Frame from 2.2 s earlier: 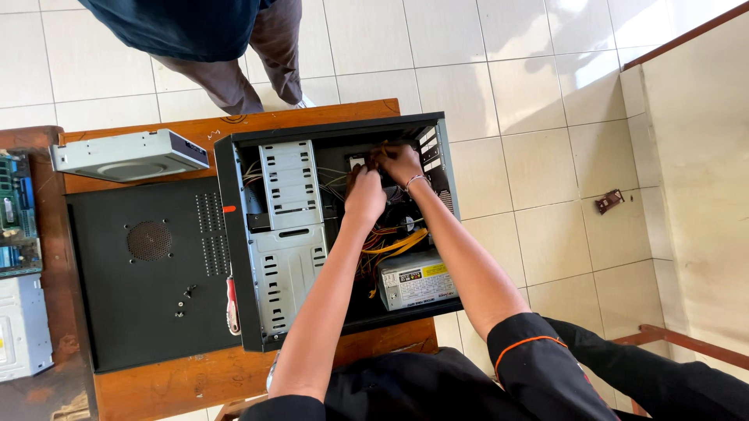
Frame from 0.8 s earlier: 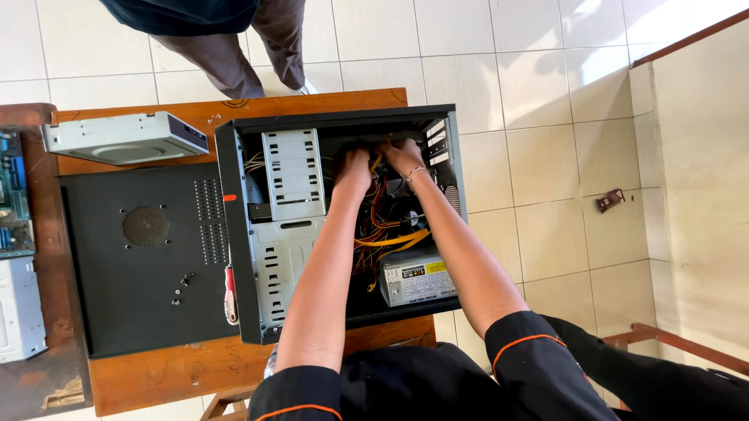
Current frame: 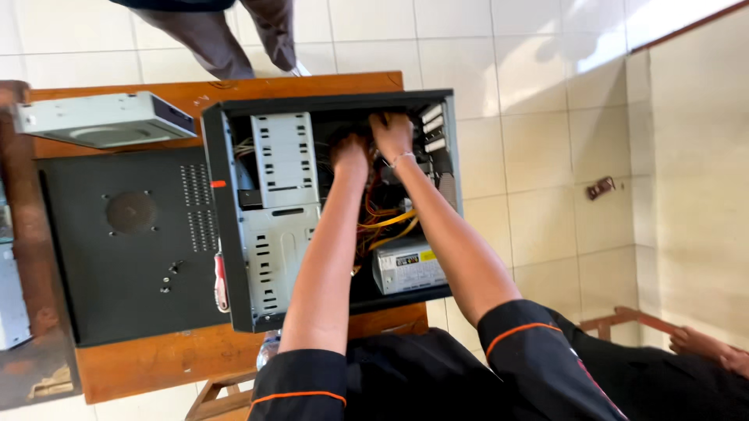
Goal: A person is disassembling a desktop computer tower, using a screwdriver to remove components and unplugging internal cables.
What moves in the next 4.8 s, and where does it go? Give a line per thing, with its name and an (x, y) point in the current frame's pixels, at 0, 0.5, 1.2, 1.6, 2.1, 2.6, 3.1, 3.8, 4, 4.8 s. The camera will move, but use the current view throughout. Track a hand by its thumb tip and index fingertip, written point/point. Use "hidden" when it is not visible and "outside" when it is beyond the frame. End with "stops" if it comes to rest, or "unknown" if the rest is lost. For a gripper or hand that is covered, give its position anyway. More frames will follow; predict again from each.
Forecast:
yellow SATA data cables: (390, 221) (389, 230) (481, 205) (515, 220) (416, 295) (354, 252) (327, 253) (324, 246) (327, 244) (345, 261)
left hand: (358, 147)/(362, 150) (372, 155)/(365, 157) (478, 253)/(462, 177) (409, 249)/(421, 250) (324, 336)/(324, 342) (281, 265)/(306, 275) (285, 262)/(306, 266) (290, 266)/(306, 277) (297, 268)/(312, 278) (315, 262)/(323, 273)
right hand: (372, 115)/(378, 123) (392, 116)/(386, 135) outside/(650, 130) unknown

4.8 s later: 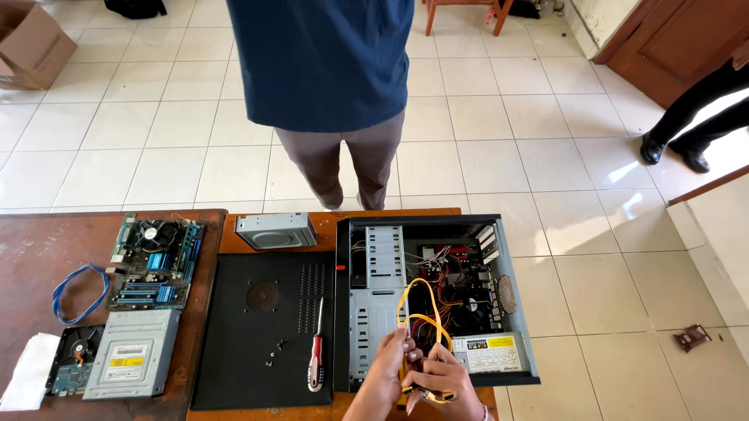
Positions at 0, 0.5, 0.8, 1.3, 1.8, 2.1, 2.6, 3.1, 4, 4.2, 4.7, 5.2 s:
yellow SATA data cables: (426, 316) (422, 318) (426, 320) (430, 346) (423, 338) (433, 355) (431, 361) (422, 343) (423, 290) (426, 338) (427, 313) (400, 285)
left hand: (401, 323)/(406, 334) (401, 328)/(405, 339) (408, 339)/(417, 352) (425, 368)/(426, 362) (389, 343)/(402, 347) (401, 351)/(416, 368) (394, 352)/(416, 370) (386, 338)/(392, 362) (390, 300)/(405, 306) (385, 293)/(407, 293) (431, 330)/(437, 328) (434, 331)/(439, 324)
right hand: (400, 398)/(406, 385) (401, 381)/(405, 381) (424, 363)/(419, 370) (417, 367)/(428, 367) (465, 352)/(443, 341) (479, 356)/(450, 339) (479, 328)/(457, 345) (473, 332)/(461, 337) (455, 321)/(442, 313) (465, 296)/(451, 293) (448, 340)/(440, 328) (441, 322)/(434, 314)

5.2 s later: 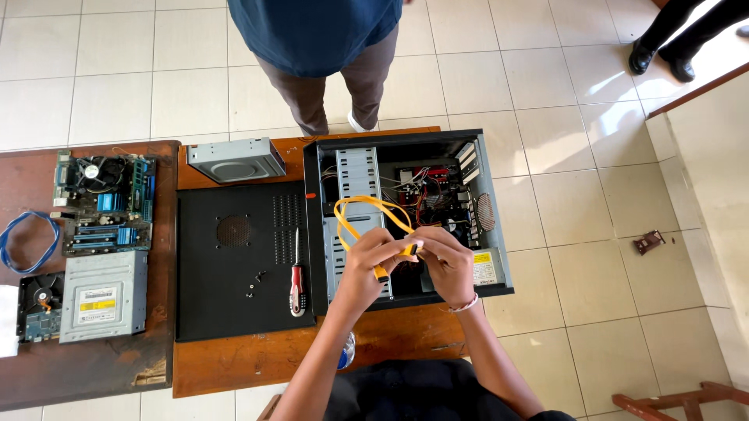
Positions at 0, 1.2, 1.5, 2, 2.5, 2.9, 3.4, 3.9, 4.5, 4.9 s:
yellow SATA data cables: (372, 208) (393, 168) (371, 176) (363, 206) (386, 266) (371, 253) (349, 262) (379, 229) (353, 229) (393, 241)
left hand: (410, 253)/(414, 246) (327, 220)/(345, 234) (267, 223)/(293, 194) (239, 198)/(275, 198) (338, 235)/(366, 252) (291, 214)/(322, 229) (170, 223)/(200, 252) (253, 239)/(332, 244) (350, 236)/(251, 223) (386, 240)/(378, 266)
right hand: (418, 243)/(410, 236) (455, 228)/(446, 224) (438, 245)/(448, 228) (425, 296)/(426, 232) (364, 271)/(375, 192) (372, 265)/(381, 284) (437, 281)/(434, 292) (461, 250)/(452, 268) (455, 258)/(446, 267) (437, 241)/(421, 255)

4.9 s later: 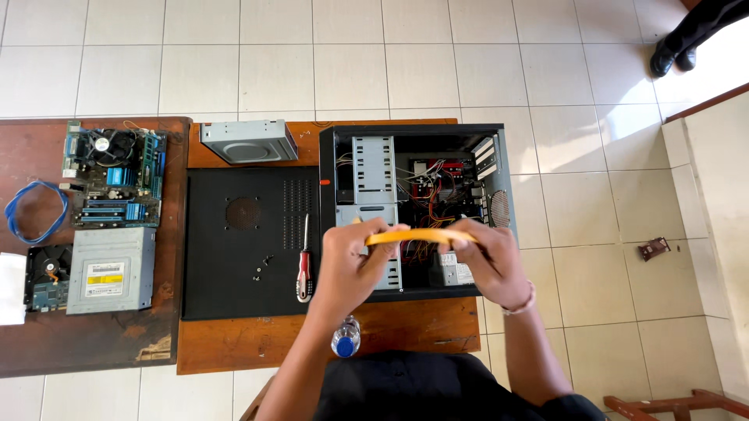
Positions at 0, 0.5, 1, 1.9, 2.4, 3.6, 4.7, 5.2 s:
yellow SATA data cables: (415, 235) (377, 206) (326, 235) (235, 215) (255, 216) (252, 227) stops
left hand: (407, 233)/(398, 259) (360, 199)/(360, 231) (307, 246)/(286, 254) (235, 220)/(240, 222) (266, 222)/(263, 217) (377, 263)/(377, 237) (398, 257)/(386, 226) (399, 256)/(386, 226)
right hand: (457, 237)/(440, 250) (379, 258)/(372, 229) (387, 239)/(390, 224) (495, 285)/(496, 271) (489, 285)/(486, 274) (469, 267)/(477, 244) (455, 213)/(450, 213) (463, 219)/(459, 210)

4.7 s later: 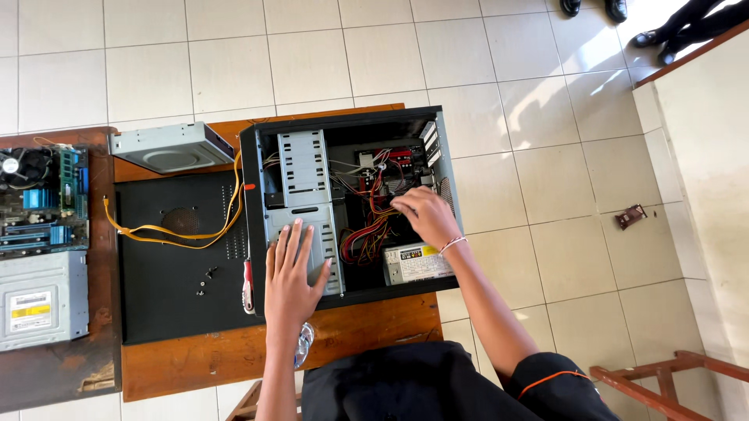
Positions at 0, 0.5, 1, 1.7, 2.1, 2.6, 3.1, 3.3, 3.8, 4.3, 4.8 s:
left hand: (329, 260)/(313, 228) (330, 259)/(314, 228) (330, 260)/(314, 229) (330, 260)/(314, 229) (331, 259)/(316, 231) (379, 250)/(365, 232) (373, 249)/(367, 231) (384, 243)/(369, 227) (375, 237)/(372, 218) (341, 201)/(339, 192) (350, 199)/(338, 172)
right hand: (396, 206)/(392, 206) (396, 213)/(392, 203) (395, 188)/(384, 160) (374, 183)/(359, 160) (435, 210)/(416, 192) (423, 239)/(420, 232) stops

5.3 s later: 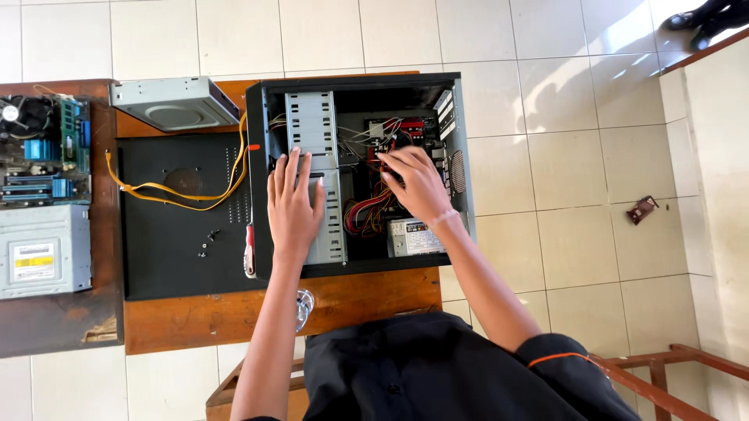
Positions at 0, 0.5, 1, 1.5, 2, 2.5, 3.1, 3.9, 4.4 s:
multicolored power cable with black connector: (367, 164) (367, 164) (367, 164) (370, 157) (367, 158) (366, 157) (366, 160) (377, 151) (392, 124)
left hand: (317, 182)/(308, 156) (357, 169)/(357, 157) (354, 167)/(355, 157) (356, 175)/(349, 159) stops
right hand: (385, 174)/(379, 158) (403, 178)/(409, 177) (409, 170)/(412, 156) (357, 171)/(360, 168) (369, 170)/(363, 171) (366, 168)/(361, 169) (366, 171)/(367, 174) (375, 154)/(372, 146) (399, 127)/(389, 119)

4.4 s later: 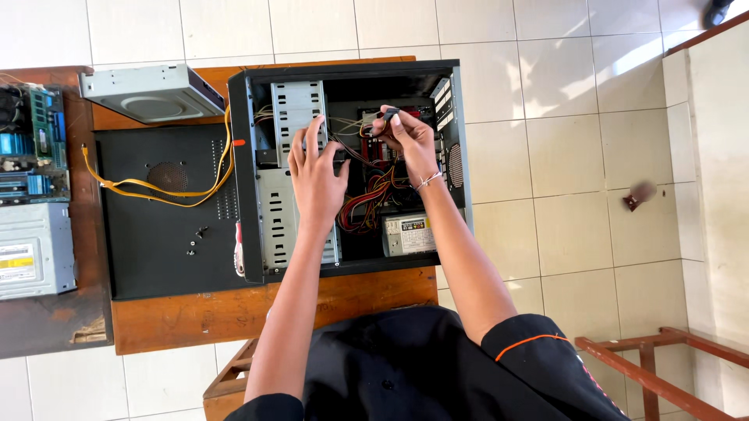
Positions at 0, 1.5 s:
multicolored power cable with black connector: (384, 122) (385, 137)
right hand: (393, 116)/(382, 108) (388, 134)/(380, 119)

